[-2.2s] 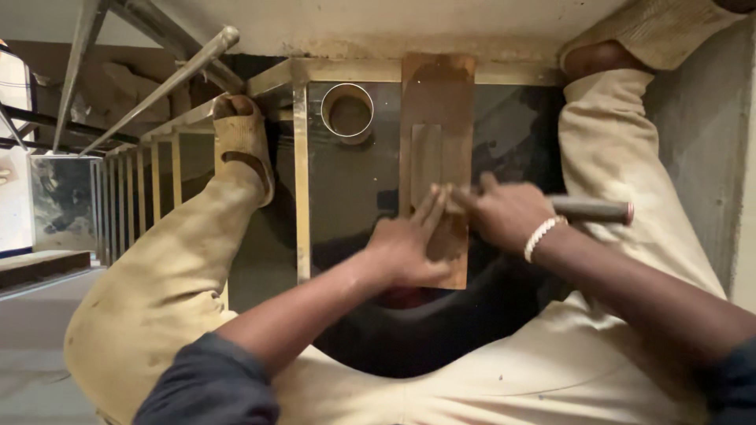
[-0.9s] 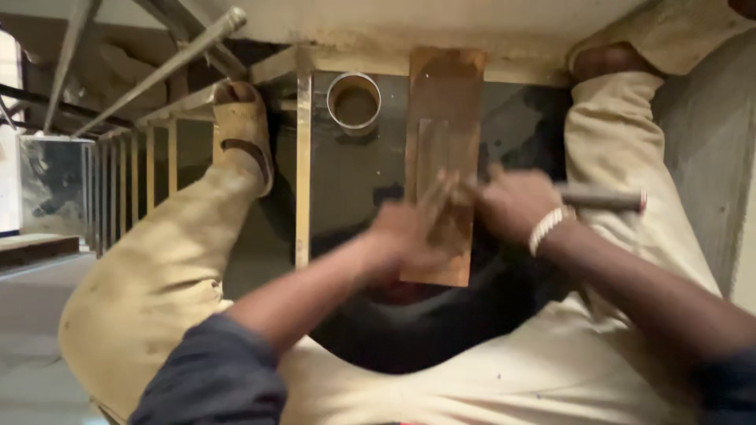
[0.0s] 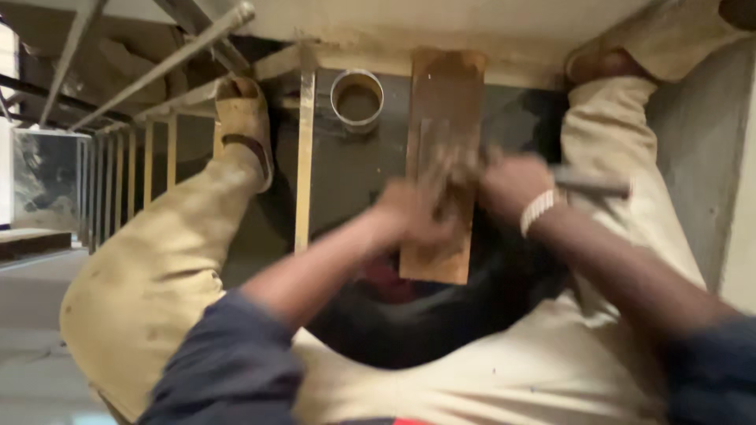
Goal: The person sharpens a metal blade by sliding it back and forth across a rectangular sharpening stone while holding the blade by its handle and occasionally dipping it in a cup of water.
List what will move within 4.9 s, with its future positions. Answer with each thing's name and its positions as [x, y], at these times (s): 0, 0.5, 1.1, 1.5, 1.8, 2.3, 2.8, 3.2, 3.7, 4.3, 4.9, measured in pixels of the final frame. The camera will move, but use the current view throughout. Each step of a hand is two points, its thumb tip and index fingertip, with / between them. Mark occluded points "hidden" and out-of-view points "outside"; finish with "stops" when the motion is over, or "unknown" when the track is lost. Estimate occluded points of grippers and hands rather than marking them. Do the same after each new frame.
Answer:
metal chisel with dark handle: [537, 178] [529, 257] [487, 230] [497, 217] [512, 225] [489, 238] [476, 237] [475, 202] [420, 44] [448, 45] [519, 152]
rectangular wooden board: [442, 165] [442, 165] [442, 165] [442, 165] [447, 177] [433, 188] [426, 174] [428, 165] stops
grey sharpening stone: [433, 157] [433, 157] [433, 157] [433, 157] [437, 170] [423, 181] [417, 165] [423, 153] stops
left hand: [452, 234]/[441, 157] [415, 282]/[423, 240] [454, 197]/[463, 166] [464, 175]/[472, 145] [426, 220]/[415, 190] [400, 231]/[396, 206] [400, 209]/[392, 196] [367, 204]/[353, 184] [304, 147]/[301, 142] [297, 176]/[303, 172] [413, 211]/[402, 146]
right hand: [487, 185]/[462, 161] [451, 255]/[431, 233] [486, 206]/[461, 214] [489, 198]/[473, 200] [477, 211]/[492, 193] [458, 233]/[469, 214] [450, 228]/[461, 214] [454, 185]/[456, 173] [374, 72]/[380, 75] [384, 80]/[389, 67] [461, 154]/[442, 132]

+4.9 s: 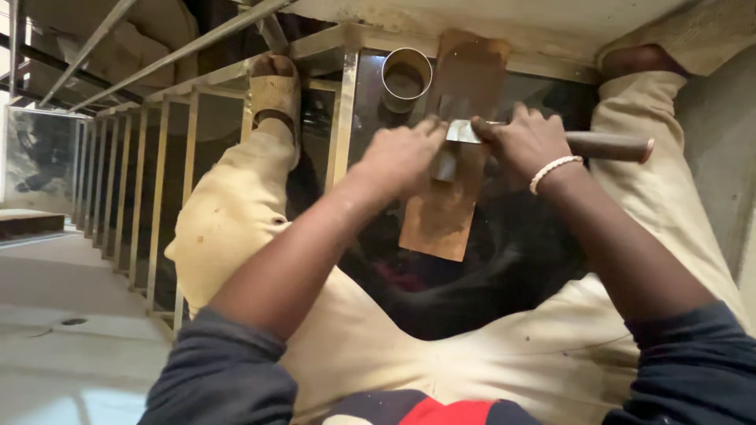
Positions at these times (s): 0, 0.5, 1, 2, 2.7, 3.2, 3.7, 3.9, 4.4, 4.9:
metal chisel with dark handle: [546, 141] [546, 172] [553, 156] [526, 228] [509, 54] [477, 67] [512, 63] [505, 64] [496, 68] [507, 66]
left hand: [444, 191]/[436, 131] [459, 208]/[458, 150] [470, 199]/[466, 132] [436, 257]/[448, 207] [461, 14]/outside outside [434, 9]/outside [450, 26]/outside [449, 23]/outside [438, 20]/outside
right hand: [489, 141]/[471, 121] [497, 174]/[470, 149] [500, 173]/[476, 138] [478, 236]/[454, 216] [494, 46]/[483, 56] [457, 52]/[449, 64] [502, 33]/[487, 47] [495, 39]/[476, 50] [488, 43]/[469, 59] [498, 36]/[477, 47]

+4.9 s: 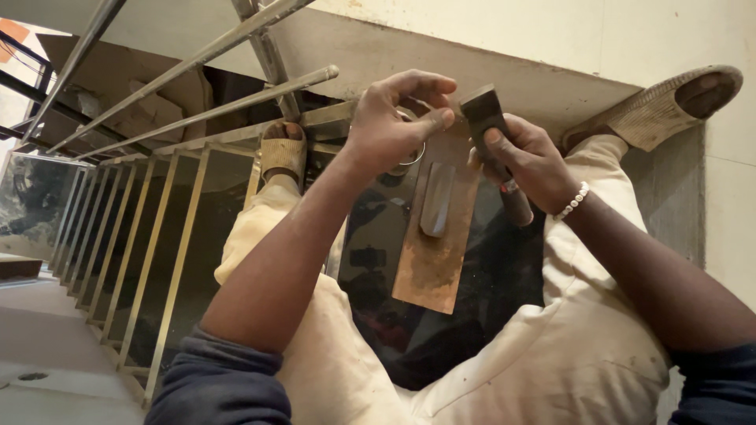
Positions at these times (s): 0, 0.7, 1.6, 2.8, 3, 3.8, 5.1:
left hand: [451, 117]/[453, 86] [455, 124]/[460, 95] [458, 119]/[457, 110] [454, 131]/[460, 114] [455, 134]/[457, 113] [456, 133]/[451, 120] [457, 128]/[453, 115]
right hand: [492, 130]/[476, 135] [493, 131]/[476, 137] [487, 140]/[475, 147] [471, 162]/[475, 151] [470, 162]/[476, 153] [473, 161]/[477, 150] [477, 154]/[478, 150]

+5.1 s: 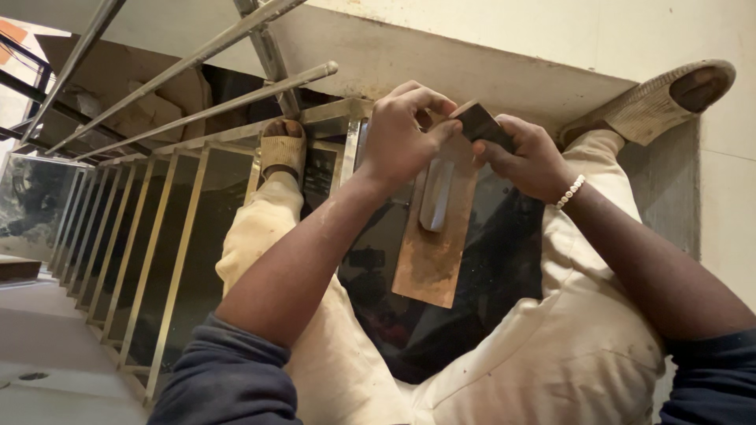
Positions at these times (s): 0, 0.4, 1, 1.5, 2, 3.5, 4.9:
metal chisel with dark handle: [499, 138] [498, 140] [496, 141] [488, 150] [482, 153] [437, 152] [476, 138]
left hand: [457, 123]/[453, 110] [460, 133]/[465, 112] [460, 131]/[466, 107] [456, 121]/[461, 101] [452, 118]/[457, 97] [438, 103]/[438, 91] [430, 97]/[428, 94]
right hand: [476, 149]/[477, 145] [475, 153]/[478, 146] [473, 154]/[474, 148] [473, 146]/[467, 146] [474, 163]/[465, 147] [511, 136]/[528, 138] [474, 144]/[475, 144]

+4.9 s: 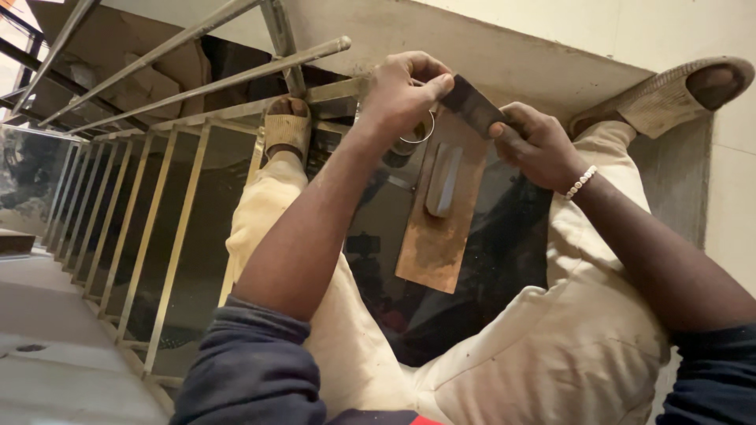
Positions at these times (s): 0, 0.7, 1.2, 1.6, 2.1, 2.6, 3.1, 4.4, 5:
metal chisel with dark handle: [494, 123] [531, 139] [469, 103] [465, 104] [561, 163] [537, 180] [534, 236] [536, 207] [531, 218]
left hand: [450, 79]/[448, 76] [425, 78]/[418, 72] [397, 72]/[385, 58] [397, 83]/[394, 66] [437, 107]/[430, 86] [467, 218]/[463, 173] [473, 257]/[463, 209] [476, 227]/[466, 180] [474, 251]/[454, 193]
right hand: [492, 129]/[492, 130] [495, 134]/[488, 112] [438, 112]/[440, 113] [431, 120]/[433, 115] [528, 164]/[508, 138] [506, 181]/[482, 160] [486, 236]/[475, 203] [501, 212]/[482, 183] [494, 221]/[476, 190]

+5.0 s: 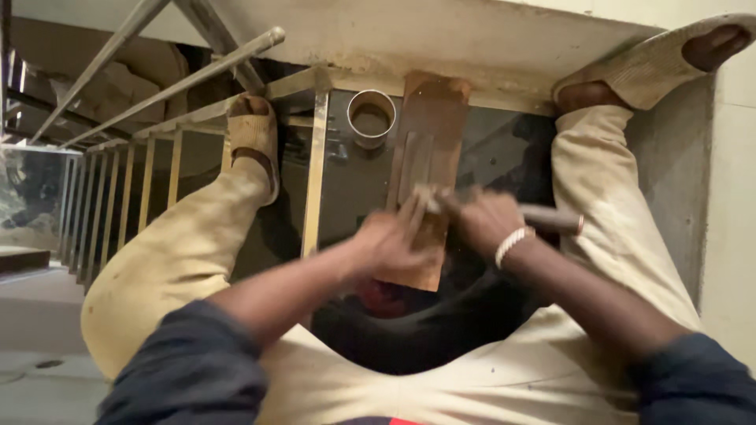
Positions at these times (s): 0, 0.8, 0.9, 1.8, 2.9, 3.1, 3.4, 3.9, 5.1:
metal chisel with dark handle: [502, 213] [507, 212] [496, 254] [475, 225] [476, 231] [475, 231] [481, 230] [482, 230] [431, 70]
left hand: [437, 258]/[414, 191] [434, 248]/[423, 190] [407, 290]/[408, 246] [473, 188]/[478, 165] [474, 178]/[470, 165] [476, 169]/[468, 167] [463, 171]/[456, 169] [463, 188]/[480, 160] [368, 27]/[352, 2]
right hand: [464, 217]/[439, 185] [471, 223]/[446, 186] [461, 259]/[438, 239] [477, 211]/[458, 218] [472, 215]/[454, 219] [472, 217]/[454, 222] [481, 213]/[459, 219] [480, 214]/[458, 218] [347, 63]/[338, 52]

